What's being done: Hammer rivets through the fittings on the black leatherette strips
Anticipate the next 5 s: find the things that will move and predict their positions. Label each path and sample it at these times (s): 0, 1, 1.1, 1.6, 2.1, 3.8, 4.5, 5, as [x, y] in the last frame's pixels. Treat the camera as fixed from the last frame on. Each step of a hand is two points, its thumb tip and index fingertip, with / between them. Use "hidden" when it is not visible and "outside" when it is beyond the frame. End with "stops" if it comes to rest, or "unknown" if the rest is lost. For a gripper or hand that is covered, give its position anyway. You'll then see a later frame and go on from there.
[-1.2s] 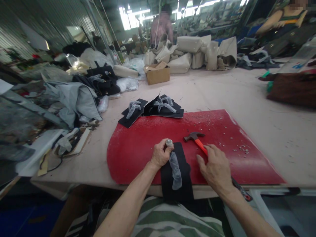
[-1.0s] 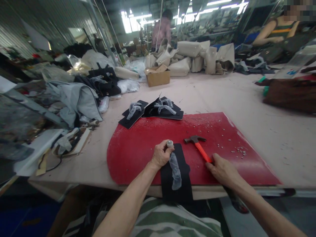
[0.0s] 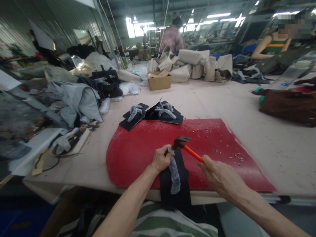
claw hammer with red and black handle: [206, 164] [213, 164] [213, 164] [213, 164] [213, 164] [202, 176] [209, 167] [209, 167]
white-wrapped metal rivet punch: [171, 151] [142, 143] [145, 146] [165, 150] [167, 152] [172, 156] [167, 155] hidden
black leatherette strip with wrapped handle: [175, 177] [184, 171] [181, 172] [176, 182] [176, 183] [174, 185] [173, 182] hidden
left hand: [172, 154]/[173, 153] [144, 141]/[143, 141] [148, 144]/[147, 144] [169, 152]/[167, 149] [172, 155]/[171, 153] [173, 161]/[174, 159] [168, 153]/[168, 151] unknown
right hand: [200, 164]/[203, 169] [182, 161]/[187, 158] [177, 167]/[182, 158] [172, 173]/[173, 175] [171, 173]/[173, 175] [203, 171]/[206, 178] [173, 178]/[172, 179] unknown

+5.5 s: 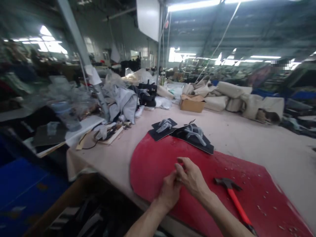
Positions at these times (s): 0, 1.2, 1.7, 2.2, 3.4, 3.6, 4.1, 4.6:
claw hammer with red and black handle: [247, 223] [247, 223] [247, 223] [247, 223] [247, 223] [247, 227] [247, 205] [245, 211]
white-wrapped metal rivet punch: hidden [175, 173] [188, 171] [187, 170] [192, 174] [192, 173] [194, 176] [194, 177]
black leatherette strip with wrapped handle: [196, 139] [196, 205] [195, 211] [194, 211] [197, 213] stops
left hand: [180, 179]/[182, 170] [179, 173]/[175, 169] [193, 174]/[189, 169] [191, 172]/[188, 168] [195, 178]/[194, 173] [196, 178]/[195, 173] [196, 180]/[197, 175] [196, 180]/[197, 176]
right hand: [177, 163]/[176, 159] [195, 191]/[197, 180] [190, 195]/[193, 201] [189, 195]/[191, 200] [226, 206]/[231, 204] [241, 218]/[245, 224] [234, 195]/[238, 206] unknown

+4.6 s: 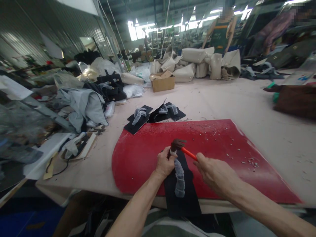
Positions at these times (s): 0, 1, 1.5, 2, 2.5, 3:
claw hammer with red and black handle: [214, 164] [216, 170] [216, 170] [216, 170] [216, 170] [215, 173]
white-wrapped metal rivet punch: [173, 152] [158, 140] [166, 145] [169, 146] [171, 147] [174, 149]
black leatherette strip with wrapped handle: [180, 181] [173, 177] [180, 179] stops
left hand: [175, 154]/[175, 150] [162, 140]/[159, 138] [172, 147]/[167, 142] [174, 148]/[171, 145] [175, 149]/[173, 146] [177, 152]/[177, 150]

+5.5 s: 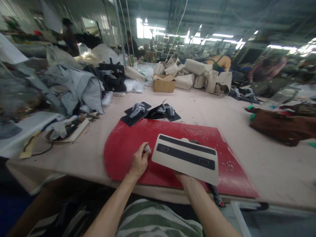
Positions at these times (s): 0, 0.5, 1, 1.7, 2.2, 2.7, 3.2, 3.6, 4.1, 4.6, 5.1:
white-wrapped metal rivet punch: [147, 149] hidden hidden hidden hidden [136, 138] [136, 137] [136, 138] [138, 136] [139, 137] [166, 141]
black leatherette strip with wrapped handle: [135, 114] [135, 114] [135, 114] [137, 114] [156, 131] [154, 144] [176, 162] [173, 170] [173, 171] [173, 173] [174, 174]
black leatherette strip with wrapped handle: hidden hidden hidden hidden [145, 118] [149, 124] stops
left hand: [149, 152]/[148, 143] [148, 153]/[150, 151] [147, 140]/[148, 138] unknown

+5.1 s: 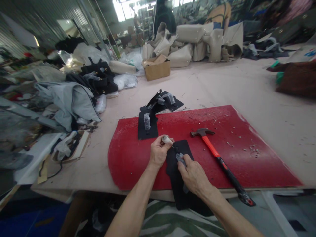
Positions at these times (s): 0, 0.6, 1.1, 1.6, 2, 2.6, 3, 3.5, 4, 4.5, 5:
claw hammer with red and black handle: [219, 158] [219, 158] [219, 158] [223, 162] [223, 148] [218, 157] [222, 160] stops
white-wrapped metal rivet punch: [167, 140] [171, 142] [175, 142] [176, 144] [177, 145] [177, 145] [176, 145] [157, 133] [174, 142] [177, 144] [182, 144]
black leatherette strip with wrapped handle: [184, 173] [184, 174] [187, 175] [187, 177] [187, 177] [187, 177] [186, 177] [182, 171] [189, 176] stops
left hand: [172, 142]/[168, 137] [177, 144]/[173, 140] [180, 146]/[178, 143] [180, 148]/[180, 145] [180, 149]/[180, 147] [180, 149]/[180, 147] [178, 149]/[177, 137] [163, 134]/[157, 130] [180, 145]/[175, 136] [183, 146]/[179, 142] [185, 148]/[186, 145]
right hand: [180, 161]/[181, 164] [179, 163]/[181, 163] [187, 160]/[187, 158] [213, 154]/[216, 157] [214, 148]/[221, 153] [213, 155]/[214, 159] [189, 173]/[177, 168] [189, 161]/[190, 160] [183, 169]/[183, 161] [185, 167]/[187, 170] [198, 164]/[200, 159]

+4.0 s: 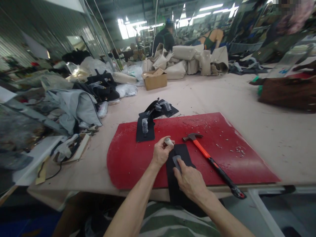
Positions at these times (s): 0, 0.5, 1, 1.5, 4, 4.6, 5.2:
claw hammer with red and black handle: [210, 159] [210, 159] [210, 159] [215, 159] [206, 151] stops
white-wrapped metal rivet punch: [169, 142] [171, 144] [175, 144] [176, 145] [137, 147] [137, 145] [152, 142]
black leatherette strip with wrapped handle: [145, 127] [145, 127] [145, 127] [145, 127] [145, 127] [148, 127] [174, 172]
left hand: [174, 144]/[170, 138] [176, 146]/[173, 142] [178, 148]/[179, 145] [179, 149]/[179, 148] unknown
right hand: [176, 167]/[177, 160] [178, 165]/[180, 168] [189, 161]/[191, 157] [205, 153]/[210, 156] [138, 149]/[136, 144] [145, 120]/[147, 121] [174, 168]/[173, 167]

